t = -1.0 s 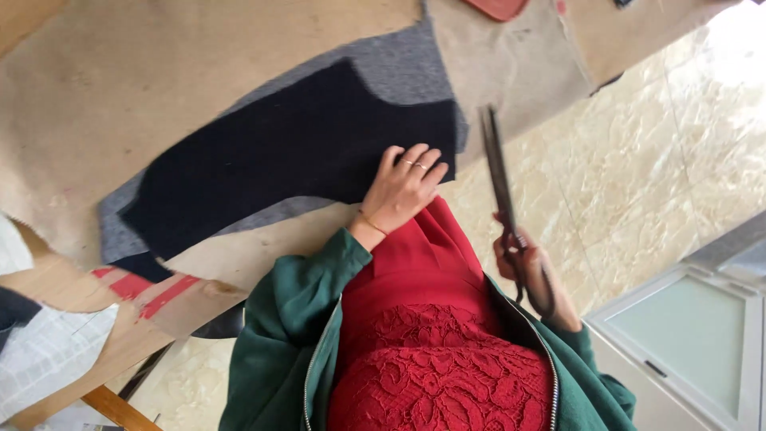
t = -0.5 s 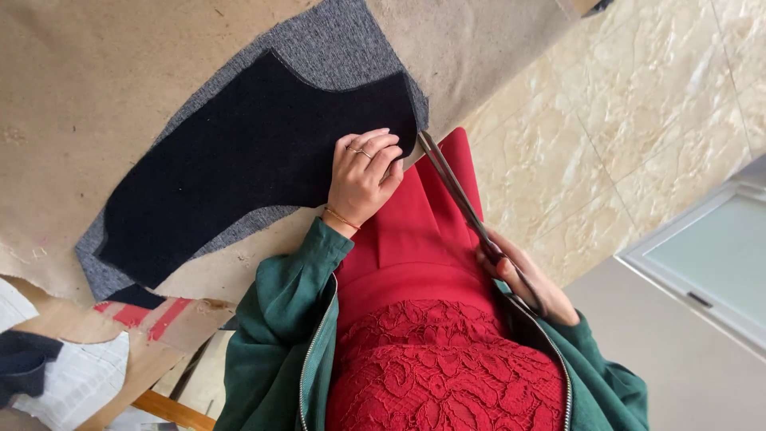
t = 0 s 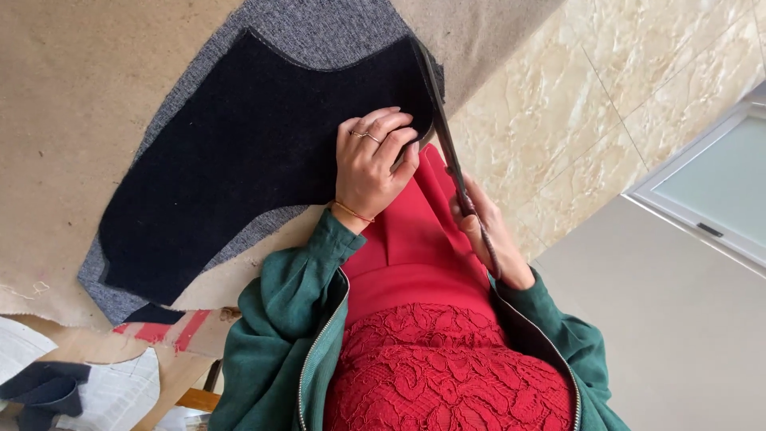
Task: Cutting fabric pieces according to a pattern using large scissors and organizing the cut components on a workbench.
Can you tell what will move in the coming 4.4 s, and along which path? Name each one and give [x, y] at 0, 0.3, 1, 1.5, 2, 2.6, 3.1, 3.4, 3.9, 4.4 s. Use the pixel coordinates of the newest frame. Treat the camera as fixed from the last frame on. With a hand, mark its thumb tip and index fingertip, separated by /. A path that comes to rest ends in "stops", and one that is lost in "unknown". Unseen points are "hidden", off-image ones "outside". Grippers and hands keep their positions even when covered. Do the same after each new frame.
large metal scissors: [456, 174] [456, 168] [451, 153] [467, 153] [528, 40] outside outside outside [492, 8] [477, 33]
dark navy fabric pattern piece: [245, 150] [241, 144] [238, 147] [226, 165] [213, 172] [289, 149] [309, 149] [313, 151] [317, 147] [307, 158]
grey heathered fabric: [321, 31] [323, 33] [323, 37] [331, 30] [341, 9] stops
left hand: [414, 139]/[415, 135] [413, 136]/[416, 131] [411, 136]/[414, 131] [412, 141]/[408, 135] [391, 99]/[381, 86] [409, 82]/[398, 81] [423, 63]/[405, 77] [417, 62]/[405, 78] [418, 55]/[407, 80] [402, 91]/[397, 96]
right hand: [468, 223]/[448, 172] [460, 216]/[451, 173] [457, 194]/[443, 179] [489, 187]/[454, 181] [576, 47]/[529, 76] outside/[524, 6] outside/[537, 5] outside/[539, 4] [530, 7]/[520, 15] [508, 37]/[518, 48]

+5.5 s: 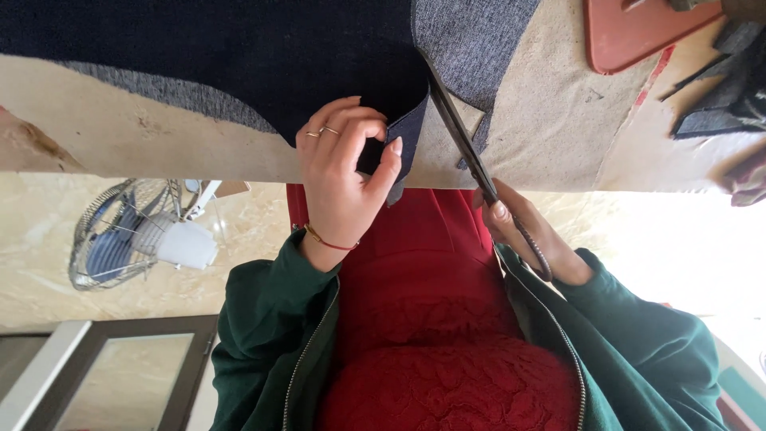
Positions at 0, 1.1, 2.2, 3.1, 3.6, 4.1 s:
large metal scissors: [479, 171] [449, 174] [431, 138] [435, 87] [522, 29] outside
dark navy fabric pattern piece: [257, 46] outside outside outside outside outside
left hand: [400, 139]/[387, 142] [347, 102]/[331, 105] [342, 70]/[322, 70] [337, 52]/[322, 52] [394, 94]/[384, 79] [364, 49]/outside
right hand: [498, 201]/[472, 210] [460, 205]/[436, 217] [426, 163]/[403, 175] [444, 120]/[408, 138] [554, 60]/[495, 70] [563, 16]/[507, 25]

